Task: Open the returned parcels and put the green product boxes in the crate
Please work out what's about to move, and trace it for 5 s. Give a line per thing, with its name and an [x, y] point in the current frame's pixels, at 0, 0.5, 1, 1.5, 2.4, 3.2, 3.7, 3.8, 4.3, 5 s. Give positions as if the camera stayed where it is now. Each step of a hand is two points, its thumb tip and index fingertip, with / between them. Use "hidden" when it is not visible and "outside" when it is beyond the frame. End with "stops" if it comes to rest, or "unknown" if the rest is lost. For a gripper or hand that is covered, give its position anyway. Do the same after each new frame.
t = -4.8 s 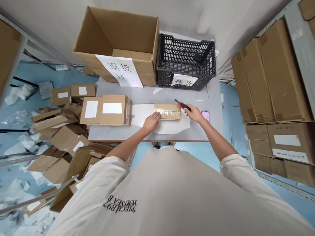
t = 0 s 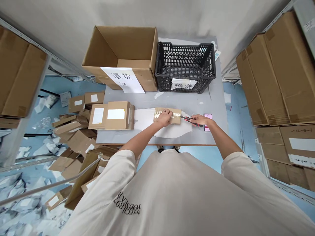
red and black utility knife: [190, 120] [190, 125] [194, 119] [188, 119] [188, 118] [174, 109] [177, 114] [180, 113] [182, 113] [186, 117]
left hand: [169, 123]/[171, 116] [169, 123]/[172, 115] [170, 116]/[172, 112] [170, 115]/[173, 109] [170, 115]/[172, 108] [162, 122]/[163, 118] [165, 117]/[163, 111] [170, 117]/[166, 110] [165, 126]/[173, 114] [167, 123]/[172, 118]
right hand: [186, 122]/[191, 123] [184, 124]/[188, 126] [190, 117]/[192, 120] [188, 121]/[186, 118] [187, 120]/[186, 116] [174, 112]/[175, 109] [175, 117]/[177, 116] [178, 116]/[180, 115] [178, 114]/[181, 116] [185, 119]/[186, 119]

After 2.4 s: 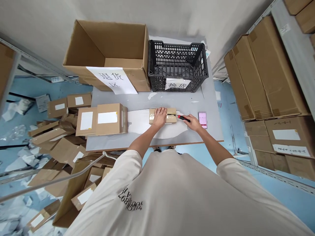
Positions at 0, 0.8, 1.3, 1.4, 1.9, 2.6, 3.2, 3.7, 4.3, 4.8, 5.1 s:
red and black utility knife: [184, 118] [170, 109] [173, 115] [176, 113] [178, 113] [182, 117] [179, 116] [182, 121] [184, 119] [183, 120] [181, 122]
left hand: [166, 116]/[168, 109] [158, 123]/[159, 119] [161, 117]/[158, 112] [166, 118]/[161, 111] [162, 127]/[169, 114] [164, 124]/[168, 118] [163, 124]/[168, 119] [163, 124]/[168, 119] [164, 116]/[167, 111] stops
right hand: [184, 119]/[182, 115] [170, 112]/[170, 109] [171, 118]/[173, 116] [174, 116]/[176, 115] [175, 114]/[177, 116] [181, 119]/[182, 119] [180, 117]/[180, 117] [178, 123]/[181, 124] [182, 119]/[182, 120] [182, 122]/[180, 119] [182, 125]/[179, 120]

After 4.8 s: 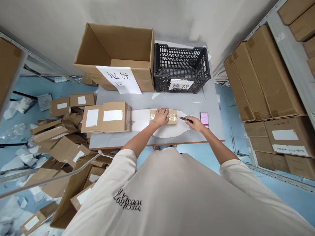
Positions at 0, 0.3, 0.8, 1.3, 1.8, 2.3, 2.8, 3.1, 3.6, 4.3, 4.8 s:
red and black utility knife: [186, 119] [184, 121] [182, 120] [184, 119] [187, 115] [182, 112] [179, 118] [182, 114] [183, 117] [183, 112] [173, 115]
left hand: [168, 117]/[169, 111] [168, 116]/[169, 110] [167, 114]/[169, 110] [167, 115]/[168, 110] [167, 116]/[168, 111] [166, 123]/[165, 113] [153, 123]/[152, 114] [155, 119]/[155, 113] [159, 127]/[153, 116] [155, 118]/[153, 115] [155, 125]/[159, 122]
right hand: [185, 121]/[183, 118] [185, 123]/[182, 119] [182, 122]/[181, 117] [184, 121]/[183, 116] [187, 117]/[185, 113] [180, 115]/[181, 112] [177, 121]/[178, 118] [179, 117]/[180, 116] [181, 119]/[181, 118] [180, 113]/[181, 113] [173, 116]/[171, 114]

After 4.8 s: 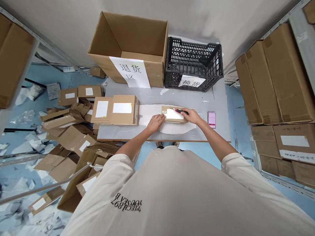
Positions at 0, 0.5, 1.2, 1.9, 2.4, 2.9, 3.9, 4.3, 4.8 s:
red and black utility knife: [181, 111] [173, 113] [182, 113] [198, 115] [197, 115] [192, 114] [199, 118] [195, 119] [194, 118]
left hand: [161, 121]/[166, 118] [160, 121]/[166, 117] [164, 121]/[168, 117] [172, 121]/[173, 115] [175, 121]/[177, 115] [175, 121]/[178, 116] [176, 116]/[179, 110] [175, 115]/[178, 109] [177, 114]/[179, 107]
right hand: [181, 112]/[179, 111] [173, 114]/[172, 113] [183, 115]/[183, 117] [200, 115]/[199, 118] [197, 117]/[196, 117] [194, 114]/[192, 115] [195, 116]/[197, 119] [196, 121]/[193, 118] [194, 121]/[192, 117]

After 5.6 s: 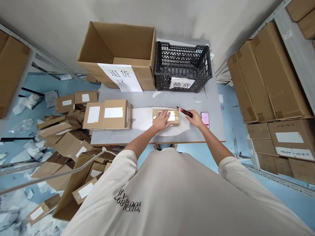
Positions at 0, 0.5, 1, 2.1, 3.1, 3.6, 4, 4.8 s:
red and black utility knife: [186, 112] [169, 113] [172, 115] [183, 118] [186, 123] [186, 120] [179, 121] [180, 117]
left hand: [171, 122]/[171, 113] [159, 122]/[161, 117] [170, 121]/[165, 109] [166, 123]/[168, 117] [166, 124]/[168, 118] [166, 116]/[169, 111] stops
right hand: [185, 116]/[185, 112] [174, 115]/[173, 112] [175, 117]/[177, 115] [184, 118]/[186, 119] [182, 125]/[185, 125] [185, 118]/[187, 121] [185, 123]/[183, 119] [184, 121]/[183, 117]

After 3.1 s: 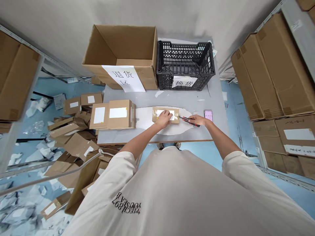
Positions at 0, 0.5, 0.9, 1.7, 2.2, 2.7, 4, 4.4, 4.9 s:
red and black utility knife: [189, 121] [189, 117] [183, 119] [183, 115] [191, 109] [196, 112] [172, 120] stops
left hand: [169, 123]/[171, 117] [169, 115]/[172, 110] [169, 115]/[171, 108] [169, 115]/[170, 108] [166, 118]/[168, 111] [159, 123]/[158, 114] [162, 123]/[164, 124] [165, 130]/[166, 120] [163, 128]/[160, 109]
right hand: [186, 123]/[188, 124] [188, 117]/[190, 119] [188, 121]/[186, 118] [187, 119]/[186, 115] [192, 116]/[192, 114] [194, 119]/[196, 118] [176, 112]/[175, 104] [178, 116]/[175, 105] [186, 114]/[183, 108]

